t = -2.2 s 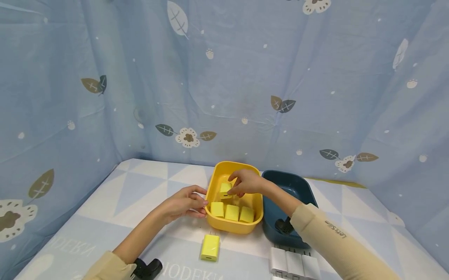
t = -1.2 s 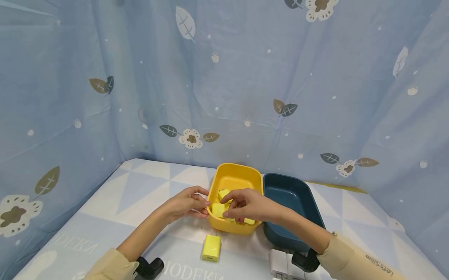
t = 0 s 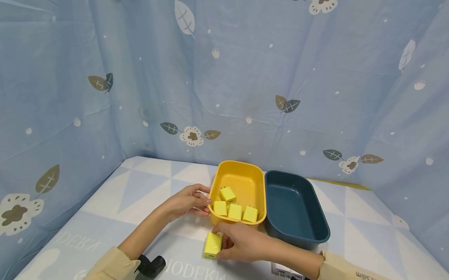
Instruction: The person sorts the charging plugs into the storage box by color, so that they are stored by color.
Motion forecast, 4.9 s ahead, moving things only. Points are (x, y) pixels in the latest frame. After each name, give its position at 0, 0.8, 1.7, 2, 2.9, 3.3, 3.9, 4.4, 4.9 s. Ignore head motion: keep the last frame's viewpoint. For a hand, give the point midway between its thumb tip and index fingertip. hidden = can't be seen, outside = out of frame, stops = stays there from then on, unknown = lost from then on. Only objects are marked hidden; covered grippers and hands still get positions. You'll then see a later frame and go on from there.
yellow charging plug: (213, 245) (214, 246) (228, 255) (234, 253) (252, 207) (251, 192) (248, 188) (244, 191) (246, 198)
right hand: (212, 248) (213, 248) (229, 256) (235, 254) (253, 206) (252, 193) (249, 189) (245, 190) (246, 193)

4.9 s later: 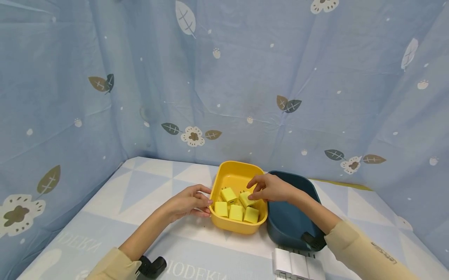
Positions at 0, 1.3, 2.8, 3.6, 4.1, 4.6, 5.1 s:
white charging plug: (316, 269) (316, 269) (317, 268) (319, 264) (317, 241) (308, 224) (293, 218)
right hand: (247, 194) (303, 240) (319, 272) (322, 264) (319, 244) (310, 227) (294, 219)

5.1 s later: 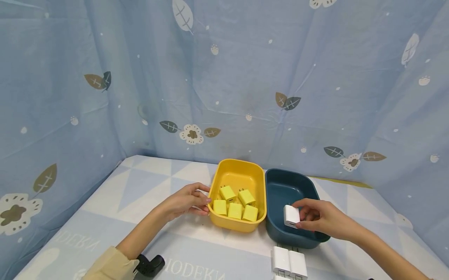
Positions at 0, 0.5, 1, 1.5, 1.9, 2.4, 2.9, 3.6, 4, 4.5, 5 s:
white charging plug: (292, 216) (281, 217) (277, 218) stops
right hand: (293, 217) (281, 219) (277, 220) (276, 221) (279, 218) (291, 222) (302, 229) (301, 256) (298, 263) stops

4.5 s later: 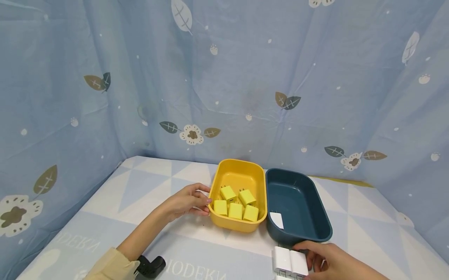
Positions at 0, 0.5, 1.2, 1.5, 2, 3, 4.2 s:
white charging plug: (299, 264) (300, 263) (300, 261) (301, 262) (305, 251) (299, 220) (293, 225)
right hand: (296, 265) (297, 265) (299, 262) (300, 262) (305, 250) (299, 219) (293, 218)

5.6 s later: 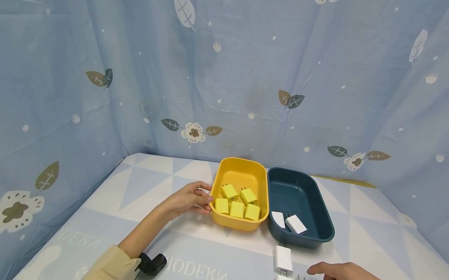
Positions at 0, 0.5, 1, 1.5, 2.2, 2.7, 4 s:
white charging plug: hidden hidden hidden hidden hidden (325, 277) (321, 219)

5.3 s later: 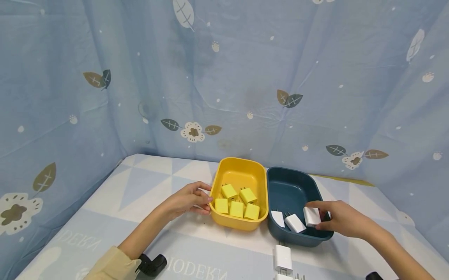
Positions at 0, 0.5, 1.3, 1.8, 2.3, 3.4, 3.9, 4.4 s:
right hand: (308, 220) (309, 221) (300, 221) (291, 247) (282, 265) (276, 261) (275, 260) (273, 255)

